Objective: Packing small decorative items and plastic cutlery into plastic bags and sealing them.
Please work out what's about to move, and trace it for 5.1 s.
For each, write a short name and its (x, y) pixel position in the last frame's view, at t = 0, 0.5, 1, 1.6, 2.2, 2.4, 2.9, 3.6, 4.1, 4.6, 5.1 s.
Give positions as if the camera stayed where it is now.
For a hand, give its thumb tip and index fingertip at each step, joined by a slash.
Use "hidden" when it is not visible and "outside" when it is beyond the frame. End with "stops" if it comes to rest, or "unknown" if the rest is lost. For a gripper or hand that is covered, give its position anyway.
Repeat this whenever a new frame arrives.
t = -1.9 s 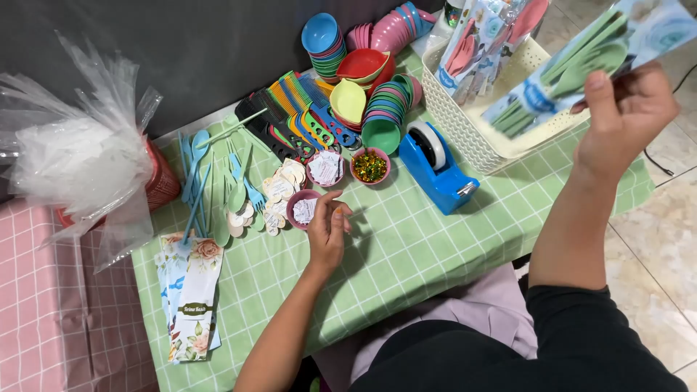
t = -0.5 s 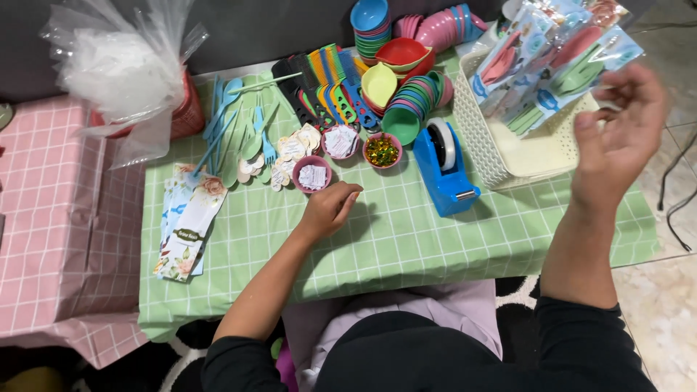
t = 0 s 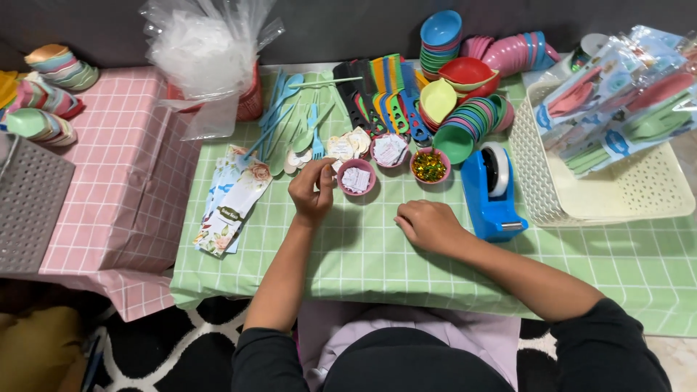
clear plastic bag: hidden hidden (240, 75) (426, 266) (417, 239) (417, 238) (412, 232) (404, 237) (420, 250) (393, 239) (391, 236)
left hand: (326, 166)/(337, 160) (202, 131)/(193, 131) (167, 103)/(154, 115) (411, 269)/(430, 267) (373, 214)/(367, 199) (388, 196)/(376, 172) (403, 199)/(406, 188) (397, 197)/(398, 186) (405, 210)/(401, 209) (398, 203)/(395, 202) (390, 205)/(400, 178)
right hand: (398, 218)/(404, 222) (399, 217)/(404, 221) (398, 218)/(401, 222) (429, 207)/(383, 209) (401, 213)/(394, 201) (399, 213)/(393, 200) (412, 197)/(418, 169) (412, 195)/(412, 191) (406, 206)/(409, 209) (403, 205)/(409, 215) (403, 201)/(405, 211)

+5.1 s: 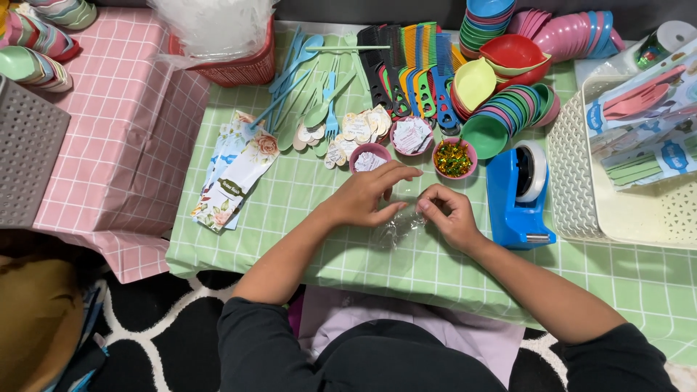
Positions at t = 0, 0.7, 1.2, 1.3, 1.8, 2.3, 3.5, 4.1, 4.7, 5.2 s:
clear plastic bag: (401, 234) (394, 221) (391, 225) (391, 226) (389, 227) (396, 226) (406, 216) (405, 213) (413, 216) (429, 214)
white card with orange rose: (236, 181) (241, 166) (240, 172) (241, 173) (252, 173) (358, 91) (415, 97) (433, 96) (403, 98) (430, 122)
left hand: (404, 203)/(420, 175) (242, 192)/(210, 162) (236, 196)/(215, 175) (236, 195)/(214, 174) (254, 189)/(244, 184) (379, 127)/(371, 104) (402, 121)/(410, 116) (409, 129)/(416, 137) (390, 118)/(390, 124) (408, 134)/(410, 132)
right hand: (419, 198)/(419, 208) (407, 201)/(410, 211) (404, 203)/(407, 212) (404, 204)/(407, 213) (405, 202)/(408, 212) (408, 185)/(418, 195) (419, 147)/(429, 175) (420, 150)/(413, 170) (414, 149)/(418, 148) (439, 131)/(432, 150)

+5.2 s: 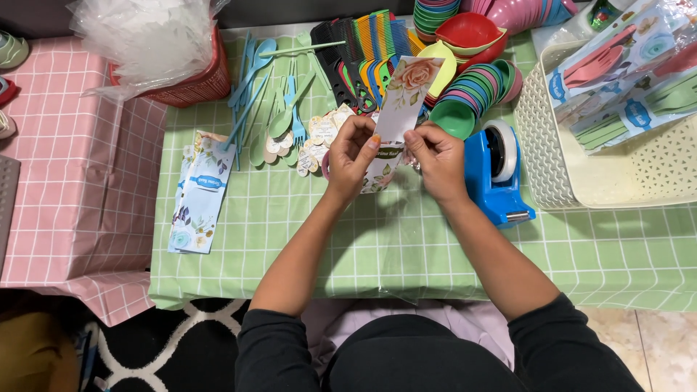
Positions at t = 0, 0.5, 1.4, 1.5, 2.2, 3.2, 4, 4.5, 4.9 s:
clear plastic bag: (412, 212) (430, 223) (433, 226) (434, 226) (436, 225) (431, 227) (405, 219) (400, 219) (399, 219)
white card with orange rose: (396, 122) (394, 128) (393, 142) (393, 143) (389, 156) (384, 146) (377, 115) stops
left hand: (377, 135)/(379, 132) (381, 131)/(384, 138) (377, 131)/(377, 140) (377, 132)/(378, 141) (373, 131)/(373, 133) (365, 126)/(327, 81) (363, 118)/(365, 102) (392, 139)/(372, 104) (385, 135)/(370, 102)
right hand: (408, 127)/(405, 147) (406, 131)/(405, 149) (411, 126)/(409, 140) (410, 127)/(407, 140) (400, 133)/(400, 150) (401, 136)/(399, 140) (398, 136)/(396, 145) (394, 139)/(401, 152) (391, 140)/(401, 150)

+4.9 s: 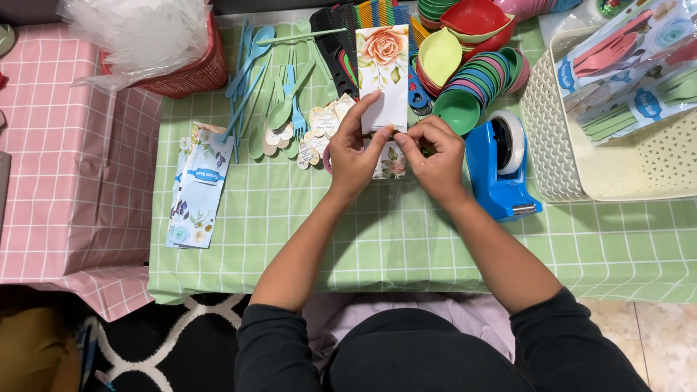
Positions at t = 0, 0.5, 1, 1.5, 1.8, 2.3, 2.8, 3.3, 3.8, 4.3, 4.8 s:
clear plastic bag: (403, 212) (398, 213) (403, 214) (402, 210) (395, 203) (391, 194) (394, 192) (395, 195) (386, 192) (389, 191) (392, 192)
white card with orange rose: (383, 103) (401, 105) (428, 92) (429, 90) (422, 100) (439, 91) (486, 81) (503, 77) (491, 73) (513, 75) (503, 77)
left hand: (389, 126)/(374, 91) (384, 127)/(368, 90) (399, 152)/(388, 94) (406, 149)/(400, 101) (377, 128)/(372, 92) (393, 134)/(383, 96) (399, 138)/(391, 108) (405, 149)/(400, 125) (403, 145)/(395, 129) (403, 142)/(394, 126) (402, 141)/(394, 136)
right hand: (395, 131)/(405, 142) (406, 126)/(411, 143) (432, 108)/(429, 132) (431, 107)/(427, 129) (439, 108)/(432, 124) (454, 104)/(446, 114) (460, 104)/(470, 102) (468, 102)/(485, 88) (461, 105)/(474, 90) (474, 99)/(490, 87) (467, 98)/(481, 87)

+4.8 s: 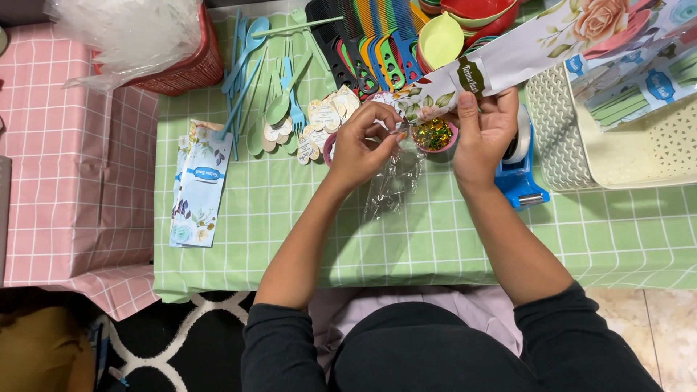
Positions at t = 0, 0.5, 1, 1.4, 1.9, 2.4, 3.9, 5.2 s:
clear plastic bag: (393, 185) (396, 186) (383, 188) (380, 188) (375, 189) (377, 187) (365, 192) (367, 194)
white card with orange rose: (506, 62) (498, 66) (488, 62) (482, 63) (457, 69) (434, 73) (411, 98) (395, 127)
left hand: (402, 133)/(394, 128) (402, 131)/(397, 131) (397, 129)/(387, 125) (398, 131)/(383, 119) (393, 126)/(381, 110) (397, 122)/(386, 100) (391, 115)/(385, 101) (388, 115)/(382, 100)
right hand: (468, 86)/(483, 73) (461, 91)/(472, 83) (458, 93)/(467, 81) (456, 95)/(464, 85) (438, 98)/(443, 89) (421, 103)/(424, 93) (416, 109)/(421, 112) (419, 111)/(420, 114)

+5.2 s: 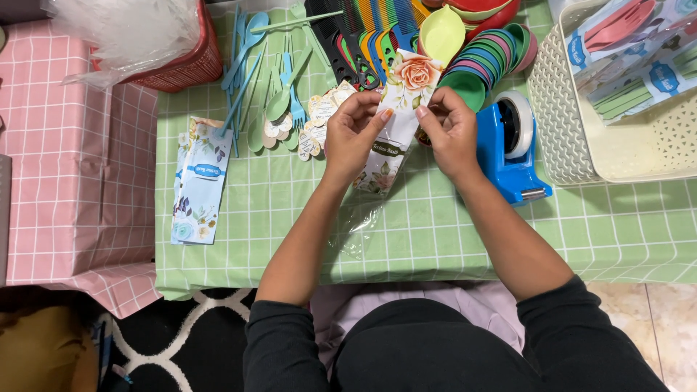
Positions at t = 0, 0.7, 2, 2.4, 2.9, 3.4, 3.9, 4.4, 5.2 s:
clear plastic bag: (368, 191) (370, 191) (367, 186) (367, 187) (379, 206) (382, 209) (385, 210) (383, 210) (357, 208)
white card with orange rose: (396, 123) (389, 128) (389, 128) (389, 131) (382, 158) (378, 164) (378, 163) (375, 165) (369, 156)
green plastic spoon: (286, 93) (286, 93) (266, 89) (273, 75) (316, 95) (338, 107) (328, 107) (336, 109) (347, 120)
left hand: (389, 111)/(383, 96) (381, 107)/(373, 93) (284, 109)/(263, 92) (255, 84)/(256, 80) (280, 85)/(281, 80) (308, 88)/(306, 72) (297, 95)/(290, 74) (306, 88)/(304, 66) (325, 92)/(321, 64)
right hand: (420, 107)/(421, 109) (408, 114)/(436, 66) (414, 114)/(437, 67) (411, 115)/(432, 69) (397, 135)/(404, 81) (396, 142)/(379, 108) (396, 146)/(375, 114) (394, 149)/(371, 129) (385, 148)/(383, 146)

